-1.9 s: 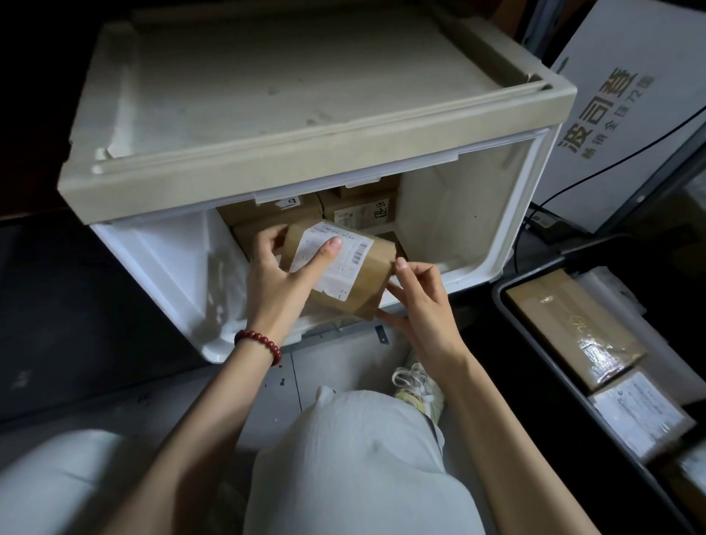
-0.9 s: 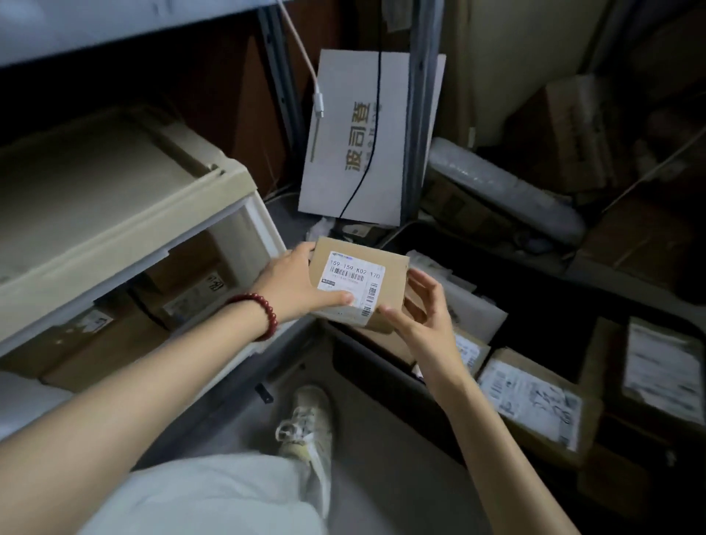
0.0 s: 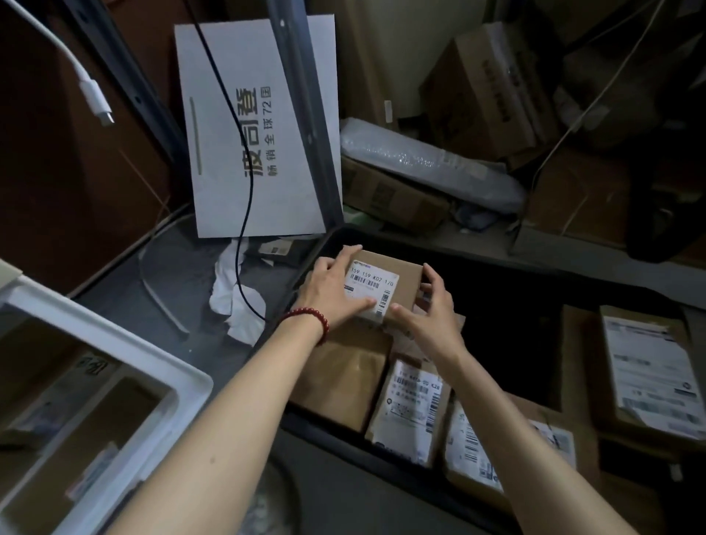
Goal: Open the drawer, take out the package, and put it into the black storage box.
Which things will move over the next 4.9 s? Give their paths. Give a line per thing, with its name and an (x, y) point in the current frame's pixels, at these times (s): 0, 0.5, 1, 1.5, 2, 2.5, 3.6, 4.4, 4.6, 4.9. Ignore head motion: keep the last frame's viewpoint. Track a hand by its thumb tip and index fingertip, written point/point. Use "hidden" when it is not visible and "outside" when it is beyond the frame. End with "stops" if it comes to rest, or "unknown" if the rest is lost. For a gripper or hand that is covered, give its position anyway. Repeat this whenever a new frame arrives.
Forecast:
small square cardboard box with white label: (381, 287) (354, 295) (337, 295) stops
flat long cardboard mailer box: (75, 458) (75, 458) (75, 458) (75, 458) (75, 458) (75, 458) (44, 462) outside outside outside
left hand: (372, 298)/(357, 242) (356, 311)/(334, 272) (334, 320)/(314, 291) (226, 375)/(204, 347) outside outside (22, 492)/outside outside outside outside
right hand: (391, 306)/(421, 263) (360, 312)/(393, 274) (359, 321)/(379, 283) (270, 367)/(287, 327) outside outside/(41, 471) (70, 445)/(121, 383) outside/(48, 455) outside/(63, 480) outside/(117, 466)

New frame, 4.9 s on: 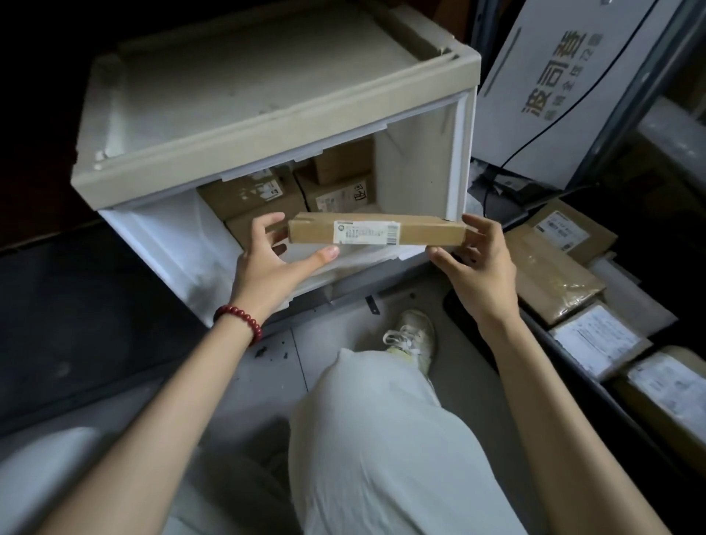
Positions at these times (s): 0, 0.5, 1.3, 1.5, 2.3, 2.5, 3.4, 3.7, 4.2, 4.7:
flat long cardboard mailer box: (376, 231) (371, 235) (494, 221) (577, 225) outside (673, 274) (579, 244) (578, 243) (585, 233) (585, 233)
left hand: (334, 248)/(287, 212) (324, 233)/(278, 204) (453, 227)/(427, 175) (539, 219)/(522, 159) outside/(687, 217) (669, 251)/(646, 209) (571, 236)/(560, 205) (563, 238)/(551, 212) (532, 244)/(516, 227) (384, 202)/(367, 193)
right hand: (429, 246)/(461, 215) (431, 231)/(460, 220) (543, 253)/(599, 220) (628, 266)/outside outside outside (620, 270)/(675, 259) (634, 267)/(687, 256) (603, 251)/(623, 232) (447, 216)/(460, 193)

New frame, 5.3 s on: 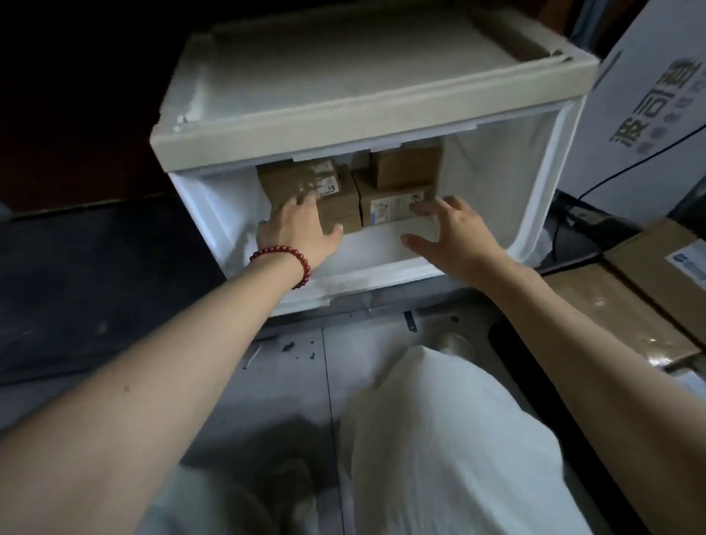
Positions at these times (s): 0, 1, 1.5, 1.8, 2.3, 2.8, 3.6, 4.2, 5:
small taped cardboard box with torn stickers: (298, 180) (304, 176) (307, 174) (321, 186) (373, 229) (404, 265) (457, 246) (468, 234) (488, 257)
right hand: (404, 236)/(415, 207) (337, 203)/(341, 158) (331, 188)/(344, 156) (333, 196)/(349, 161) (402, 254)/(408, 216) (462, 277)/(471, 232) (496, 272)/(514, 241) (500, 280)/(518, 250) (536, 258)/(549, 256)

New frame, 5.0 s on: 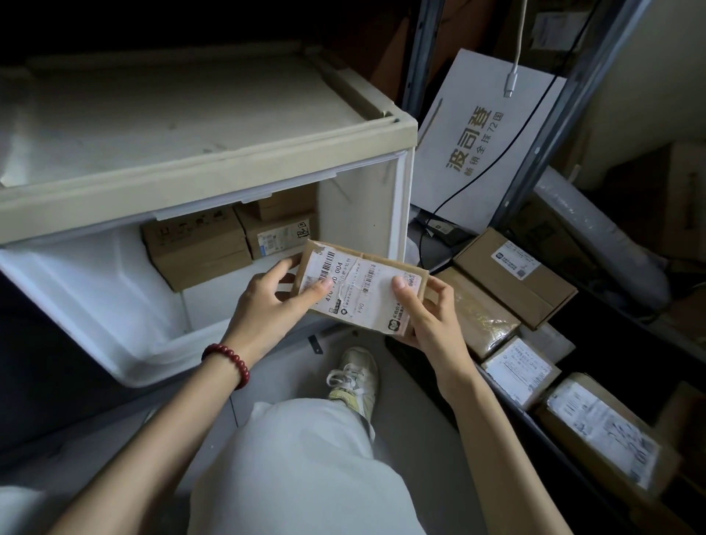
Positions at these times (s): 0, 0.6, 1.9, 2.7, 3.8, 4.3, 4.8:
small taped cardboard box with torn stickers: (361, 289) (518, 279) (651, 336) (613, 374) (608, 383) stops
left hand: (328, 274)/(319, 263) (485, 255)/(461, 213) (658, 324)/(618, 302) (613, 363)/(598, 351) (423, 234)/(411, 230) (233, 281)/(226, 278) (201, 274)/(176, 253)
right hand: (398, 283)/(410, 276) (555, 276)/(543, 274) (649, 340)/(685, 335) (612, 377)/(631, 371) (484, 267)/(487, 251) (367, 264)/(372, 246) (275, 258)/(286, 236)

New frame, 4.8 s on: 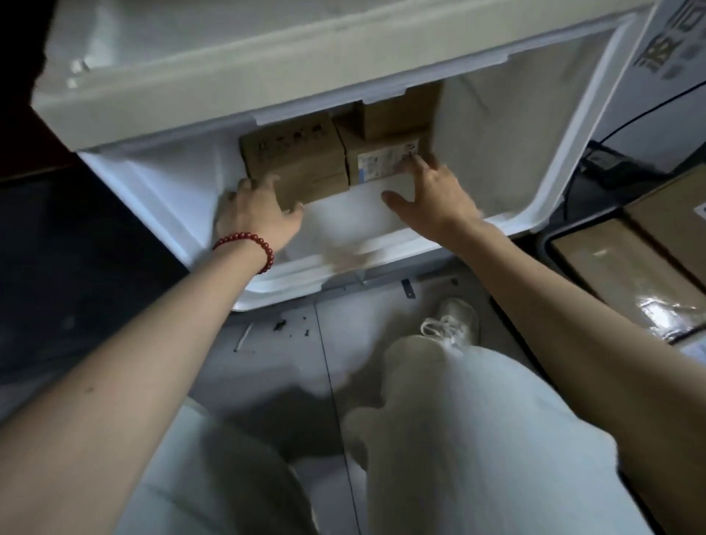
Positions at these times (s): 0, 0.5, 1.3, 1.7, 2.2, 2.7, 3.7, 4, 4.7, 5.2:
cardboard box with blue round logo: (296, 161) (290, 159) (305, 172) (315, 191) (393, 203) (455, 245) (592, 271) (585, 284) (629, 267) (616, 253)
left hand: (299, 200)/(274, 173) (298, 192)/(268, 170) (299, 199)/(264, 188) (310, 199)/(275, 169) (368, 198)/(337, 147) (418, 200)/(368, 116) (531, 338)/(548, 151) (538, 288)/(485, 107) (579, 228)/(449, 167) (568, 181)/(454, 158)
right hand: (383, 188)/(398, 160) (337, 182)/(348, 149) (344, 182)/(356, 151) (354, 198)/(365, 167) (437, 197)/(463, 138) (539, 211)/(597, 140) (651, 250)/outside (645, 304)/outside outside outside

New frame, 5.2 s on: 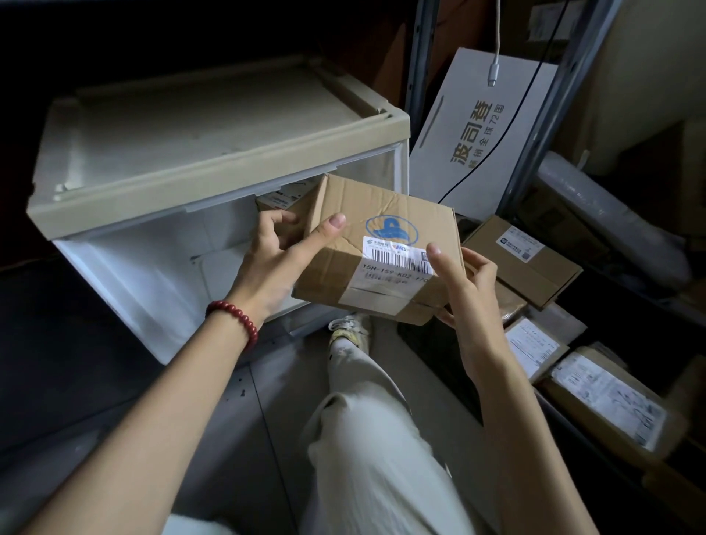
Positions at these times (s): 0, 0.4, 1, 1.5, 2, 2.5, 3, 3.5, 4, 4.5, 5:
cardboard box with blue round logo: (375, 249) (371, 263) (398, 252) (538, 259) (628, 294) (624, 305) (611, 338) (623, 337) stops
left hand: (340, 219)/(307, 218) (333, 237)/(310, 226) (377, 234)/(346, 199) (569, 217)/(505, 197) (690, 248)/(615, 232) (639, 280)/(602, 253) (593, 298)/(575, 275) (520, 260)/(499, 243) (282, 267)/(261, 251) (253, 263)/(228, 248) (274, 251)/(254, 233)
right hand: (435, 248)/(453, 246) (433, 251)/(437, 246) (449, 238)/(477, 215) (664, 256)/(696, 229) outside (705, 323)/outside (681, 339)/outside (577, 307)/(594, 286) (368, 277)/(385, 249) (306, 245)/(326, 213) (311, 245)/(329, 215)

